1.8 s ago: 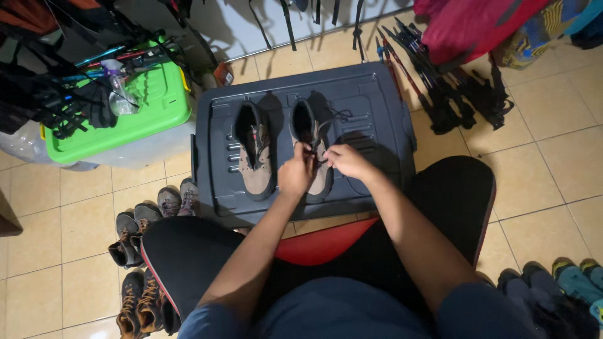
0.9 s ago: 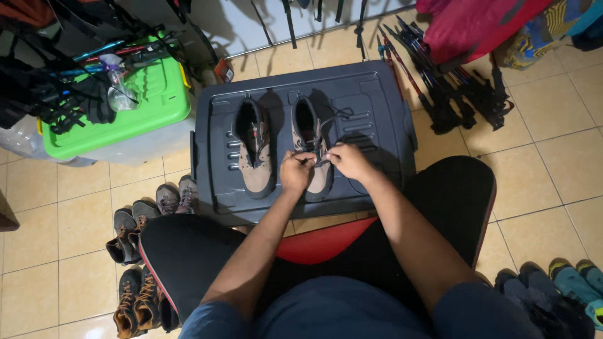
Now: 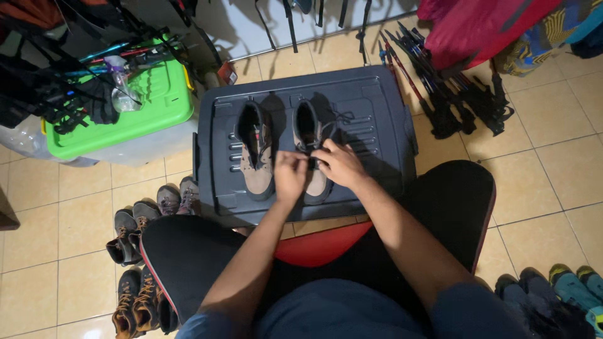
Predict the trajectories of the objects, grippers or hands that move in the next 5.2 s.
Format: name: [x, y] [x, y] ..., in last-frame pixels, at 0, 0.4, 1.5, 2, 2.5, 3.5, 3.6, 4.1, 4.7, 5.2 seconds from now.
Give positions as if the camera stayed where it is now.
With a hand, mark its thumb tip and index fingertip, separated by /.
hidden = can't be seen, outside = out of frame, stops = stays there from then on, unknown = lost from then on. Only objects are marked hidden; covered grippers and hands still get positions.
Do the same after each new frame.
left hand: [302, 159]/[305, 158] [294, 174]/[288, 171] [261, 167]/[258, 172] [298, 169]/[300, 161] [290, 161]/[280, 159] [297, 157]/[298, 150] [295, 157]/[297, 149] [297, 156]/[295, 151] [301, 158]/[293, 153] [300, 158]/[288, 151]
right hand: [319, 164]/[315, 157] [328, 161]/[319, 156] [325, 160]/[319, 156] [314, 159]/[310, 157] [299, 157]/[301, 154] [312, 157]/[306, 156] [310, 157]/[308, 152] [309, 158]/[307, 152] [369, 135]/[362, 132] [347, 153]/[336, 144]

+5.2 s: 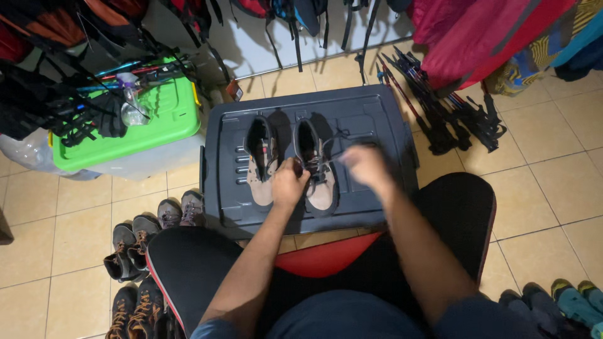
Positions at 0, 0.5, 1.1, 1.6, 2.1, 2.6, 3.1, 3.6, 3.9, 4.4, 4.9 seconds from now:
dark shoelace: [318, 169] [317, 171] [325, 159] [322, 162] [319, 162] [317, 161] [319, 160] [314, 168] [312, 169] [301, 176] [304, 167]
left hand: [306, 171]/[295, 164] [307, 171]/[300, 165] [319, 167]/[318, 163] [322, 167]/[315, 161] [313, 164]/[313, 162] [311, 165]/[313, 161] [320, 165]/[315, 168] [264, 158]/[268, 161] [276, 228]/[262, 215] [278, 167]/[286, 160] [292, 157]/[294, 155]
right hand: [351, 166]/[341, 158] [326, 175]/[323, 171] [342, 157]/[335, 154] [328, 161]/[328, 159] [325, 158]/[324, 157] [320, 156]/[318, 157] [320, 155]/[325, 144] [318, 153]/[325, 141] [319, 154]/[325, 143] [293, 157]/[300, 145] [304, 148]/[301, 142]

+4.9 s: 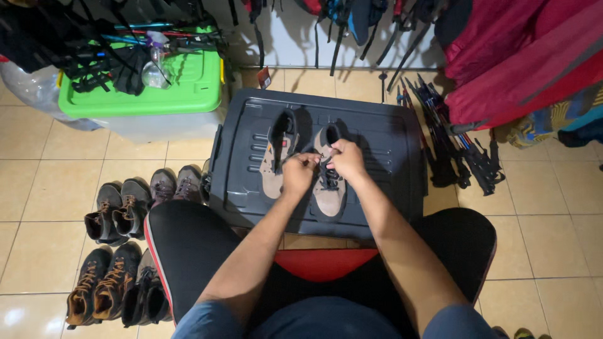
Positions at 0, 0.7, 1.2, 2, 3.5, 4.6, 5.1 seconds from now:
left hand: [317, 158]/[319, 155] [317, 161]/[319, 156] [314, 143]/[318, 146] [294, 158]/[284, 127] [317, 160]/[311, 158] [314, 149]/[313, 141] [326, 205]/[313, 180]
right hand: [331, 151]/[329, 145] [329, 151]/[329, 146] [326, 152]/[326, 149] [355, 140]/[351, 134] [342, 153]/[345, 132] [367, 147]/[376, 143] [328, 187]/[328, 183]

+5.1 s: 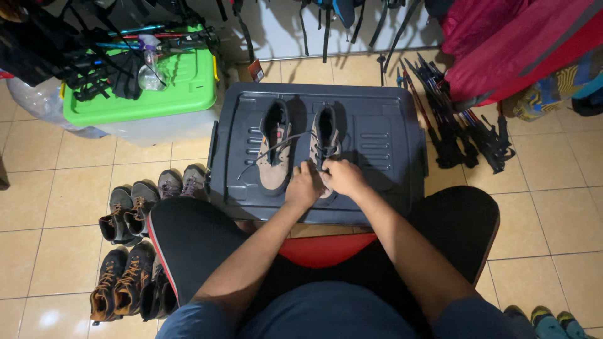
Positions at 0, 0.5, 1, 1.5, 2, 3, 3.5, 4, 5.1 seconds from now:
dark shoelace: [323, 154] [322, 155] [321, 156] [322, 158] [321, 157] [325, 158] [326, 158] [325, 155] [330, 166]
left hand: [323, 192]/[308, 169] [323, 190]/[311, 170] [324, 193]/[310, 170] [320, 189]/[312, 171] [320, 184]/[312, 172] [317, 186]/[313, 173] [298, 162]/[298, 144] [316, 129]/[314, 132] [335, 181]/[340, 201]
right hand: [323, 174]/[323, 171] [322, 170]/[322, 172] [325, 166]/[328, 161] [324, 164]/[322, 163] [325, 163]/[326, 155] [328, 143]/[327, 149] [340, 129]/[344, 121] [342, 122]/[339, 129] [336, 157]/[333, 166]

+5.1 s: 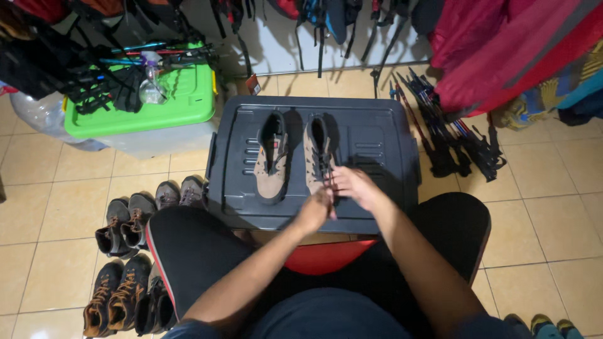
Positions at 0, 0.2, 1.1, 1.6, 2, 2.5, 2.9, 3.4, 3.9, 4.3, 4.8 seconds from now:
dark shoelace: [326, 175] [332, 176] [327, 172] [332, 167] [323, 161] [331, 151] [335, 149] [336, 150] [334, 150] [333, 148] [328, 155]
left hand: [331, 190]/[336, 210] [335, 201]/[328, 211] [330, 166]/[331, 169] [327, 168]/[329, 172] [320, 159]/[321, 161] [330, 146]/[333, 151] [332, 147]/[336, 150] [328, 155]/[335, 153] [339, 146]/[336, 140] [336, 140]/[333, 135] [324, 127]/[327, 127]
right hand: [332, 167]/[330, 176] [341, 157]/[332, 162] [331, 171]/[333, 179] [340, 166]/[334, 156] [329, 156]/[326, 150] [342, 135]/[341, 133] [346, 134]/[346, 133] [350, 136]/[350, 133] [341, 139]/[341, 141] [344, 124]/[342, 123] [341, 128]/[335, 117]

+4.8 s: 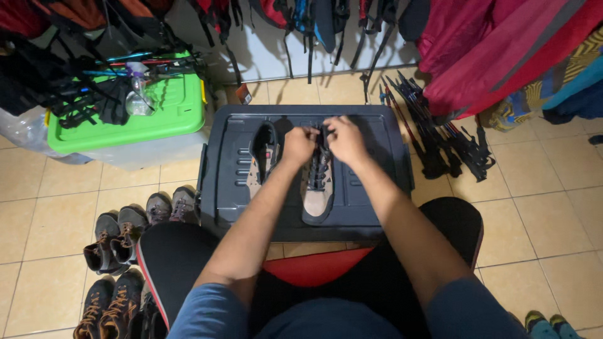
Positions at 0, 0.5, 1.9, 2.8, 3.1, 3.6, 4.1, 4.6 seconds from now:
tan hiking boot: [318, 174] [319, 173] [281, 149] [241, 161] stops
tan hiking boot: [261, 164] [261, 164] hidden [310, 181] [317, 182] [314, 179] stops
dark shoelace: [318, 162] [317, 174] [280, 153] [240, 149] [243, 160] stops
left hand: [314, 134]/[317, 134] [312, 148]/[314, 137] [292, 172]/[267, 150] [262, 170]/[245, 154] [312, 160]/[314, 152] [318, 205]/[320, 200] [319, 213]/[317, 202] [314, 156]/[314, 154]
right hand: [331, 135]/[324, 124] [317, 156]/[323, 153] [306, 167]/[306, 158] [309, 181]/[328, 177] [328, 163]/[332, 159] [317, 160]/[319, 155] [311, 164]/[311, 167] [354, 157]/[349, 160]

